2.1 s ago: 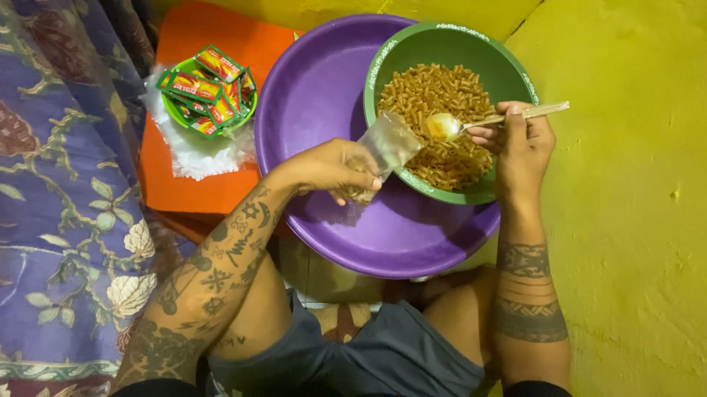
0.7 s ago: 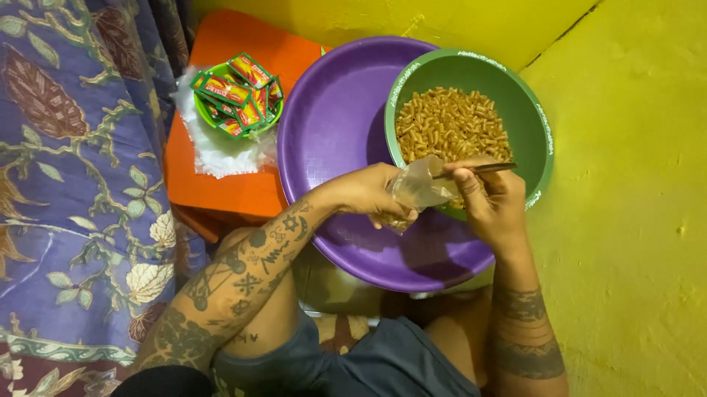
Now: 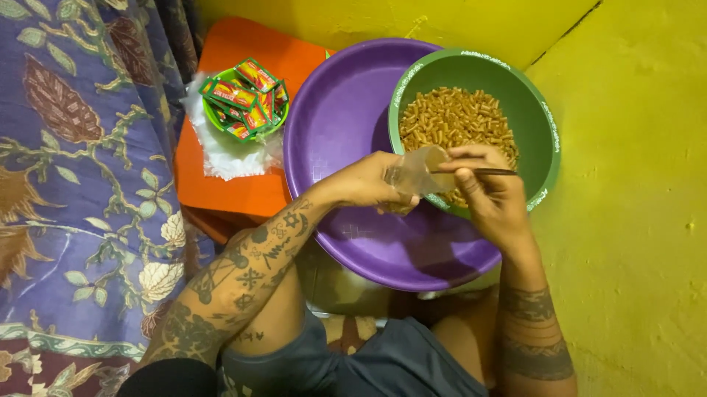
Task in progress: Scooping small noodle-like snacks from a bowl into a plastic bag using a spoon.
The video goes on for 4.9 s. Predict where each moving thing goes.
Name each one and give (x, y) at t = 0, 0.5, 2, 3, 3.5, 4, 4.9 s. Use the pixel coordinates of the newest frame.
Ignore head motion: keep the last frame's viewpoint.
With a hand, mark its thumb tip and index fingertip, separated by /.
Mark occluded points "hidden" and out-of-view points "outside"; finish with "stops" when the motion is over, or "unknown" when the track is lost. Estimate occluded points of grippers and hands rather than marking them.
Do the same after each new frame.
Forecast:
small clear plastic bag: (412, 176) (413, 177) (437, 198) (411, 172) (418, 175) stops
metal spoon: (455, 171) (451, 175) (486, 172) (452, 170) (461, 170) stops
left hand: (418, 205)/(416, 187) (417, 206)/(420, 192) (440, 238)/(443, 216) (414, 200)/(424, 180) (413, 202)/(422, 185) (416, 205)/(425, 187) (413, 208)/(423, 186)
right hand: (455, 170)/(440, 168) (450, 176)/(434, 176) (492, 167)/(468, 168) (452, 168)/(444, 162) (460, 164)/(450, 160) (455, 166)/(445, 165) (460, 168)/(453, 167)

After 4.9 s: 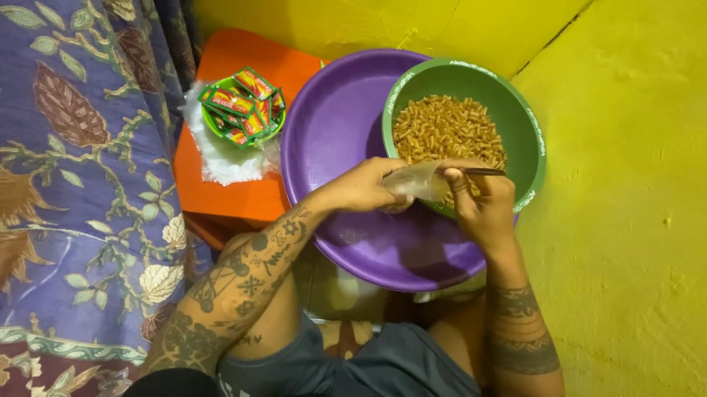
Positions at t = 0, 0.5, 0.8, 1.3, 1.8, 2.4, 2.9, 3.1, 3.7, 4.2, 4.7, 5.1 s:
small clear plastic bag: (412, 182) (410, 182) (408, 183) (417, 196) (415, 184) (391, 116) (391, 122) (392, 126) (395, 132) (405, 170) (419, 185) (425, 178)
metal spoon: (447, 172) (444, 176) (438, 176) (466, 179) (455, 179) (508, 148) (487, 169) (481, 161) (514, 157) (520, 155) (527, 155) (532, 155)
left hand: (405, 211)/(414, 190) (400, 211)/(409, 194) (393, 211)/(406, 195) (400, 241)/(416, 203) (413, 223)/(420, 187) (387, 153)/(379, 128) (373, 149)/(369, 131) (371, 152)/(370, 134) (393, 173)/(390, 159) (393, 200)/(397, 185) (413, 214)/(409, 206) (421, 208)/(419, 203)
right hand: (449, 171)/(442, 170) (441, 172)/(435, 173) (432, 178)/(425, 179) (436, 176)/(437, 185) (444, 173)/(435, 167) (495, 141)/(493, 137) (472, 167)/(473, 177) (479, 159)/(477, 162) (511, 152)/(502, 157) (517, 150)/(505, 153) (522, 146)/(511, 150) (529, 148)/(516, 151)

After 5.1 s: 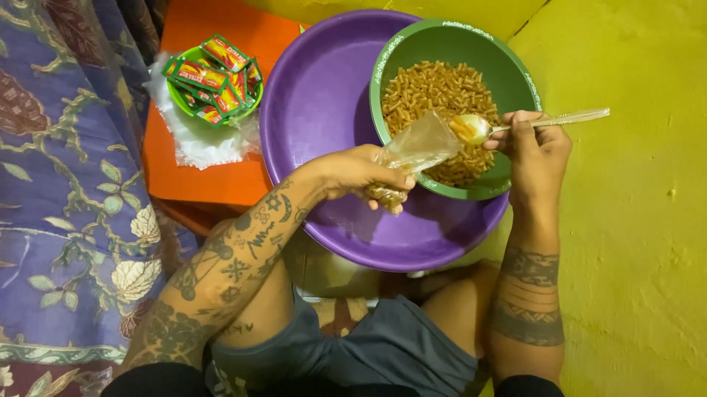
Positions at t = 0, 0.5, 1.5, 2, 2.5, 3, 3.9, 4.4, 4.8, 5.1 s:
small clear plastic bag: (413, 153) (411, 157) (405, 152) (403, 154) (399, 155) stops
metal spoon: (528, 124) (524, 125) (452, 162) (446, 161) (438, 163) (436, 166) (437, 161) stops
left hand: (409, 185)/(408, 180) (406, 188)/(404, 184) (399, 177)/(411, 151) (405, 175)/(403, 161) stops
right hand: (525, 116)/(510, 120) (509, 118)/(497, 123) (428, 158)/(425, 153) (421, 159)/(416, 157) (409, 163)/(402, 159) (406, 167)/(402, 165) (410, 162)/(406, 162) stops

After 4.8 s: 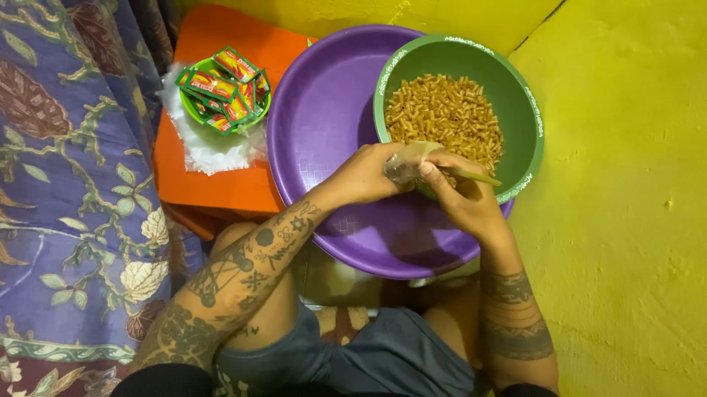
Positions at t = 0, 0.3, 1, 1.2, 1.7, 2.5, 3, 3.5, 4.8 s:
metal spoon: (449, 171) (448, 171) (440, 174) (456, 172) (451, 174) (464, 172) (456, 173) (443, 175) (441, 174)
left hand: (410, 187)/(409, 170) (416, 189)/(408, 172) (412, 193)/(415, 168) (416, 192)/(414, 168) (409, 194)/(413, 179) (406, 190)/(416, 172) (402, 193)/(414, 176) (406, 193)/(415, 174) (397, 197)/(418, 165)
right hand: (421, 171)/(418, 165) (419, 171)/(416, 169) (408, 176)/(408, 181) (424, 170)/(420, 168) (416, 174)/(415, 172) (432, 169)/(421, 166) (423, 175)/(419, 173) (409, 181)/(409, 181) (411, 179)/(411, 180)

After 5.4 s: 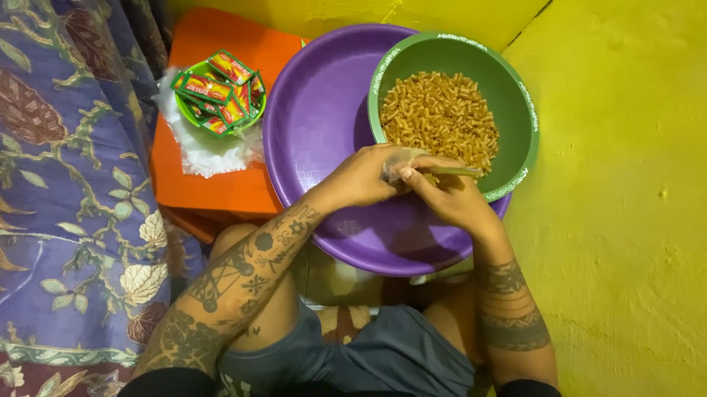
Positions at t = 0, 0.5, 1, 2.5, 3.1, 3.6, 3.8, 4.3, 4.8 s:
small clear plastic bag: (399, 167) (398, 166) (398, 168) (406, 166) (342, 86) (353, 88) (360, 90) (366, 99) (364, 99)
metal spoon: (435, 170) (435, 171) (443, 170) (476, 164) (509, 133) (479, 135) (476, 135) (475, 135) (474, 129)
left hand: (395, 194)/(410, 161) (391, 192)/(410, 164) (392, 193)/(409, 165) (390, 200)/(397, 182) (341, 132)/(343, 112) (350, 123)/(342, 108) (353, 130)/(350, 110) (357, 136)/(351, 117) (356, 138)/(351, 121)
right hand: (404, 178)/(401, 178) (404, 175)/(401, 174) (409, 174)/(407, 168) (430, 160)/(424, 156) (501, 121)/(483, 118) (474, 126)/(463, 143) (460, 132)/(459, 148) (460, 133)/(461, 154) (457, 130)/(462, 155)

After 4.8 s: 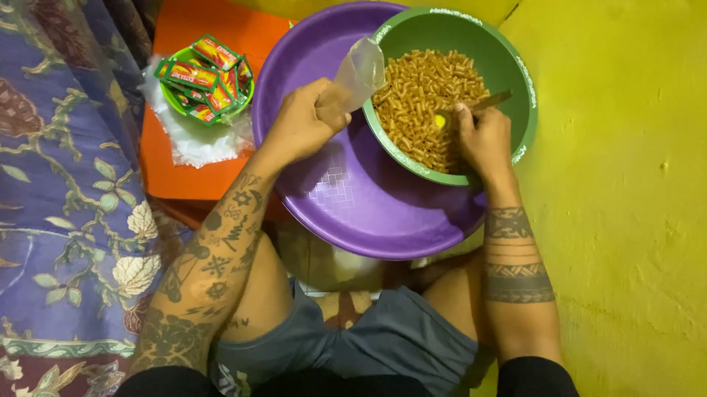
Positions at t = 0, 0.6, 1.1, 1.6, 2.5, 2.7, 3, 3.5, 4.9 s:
small clear plastic bag: (353, 81) (366, 112) (376, 134) (379, 144) (382, 146) (381, 147) (384, 147) stops
metal spoon: (472, 108) (506, 102) (493, 110) (419, 156) (419, 153) (415, 153) (417, 148) (412, 151) (407, 156)
left hand: (347, 122)/(342, 105) (353, 151)/(350, 134) (360, 165)/(357, 145) (374, 170)/(376, 145) (377, 171)/(376, 149) (374, 171)/(378, 150) (375, 170)/(378, 147) (374, 171)/(376, 149) (368, 168)/(376, 146)
right hand: (454, 110)/(460, 136) (497, 97)/(480, 102) (476, 102)/(455, 114) (396, 144)/(392, 144) (394, 147)/(391, 147) (387, 148)/(386, 148) (394, 149)/(397, 150) (384, 150)/(385, 150) (382, 156)/(379, 153)

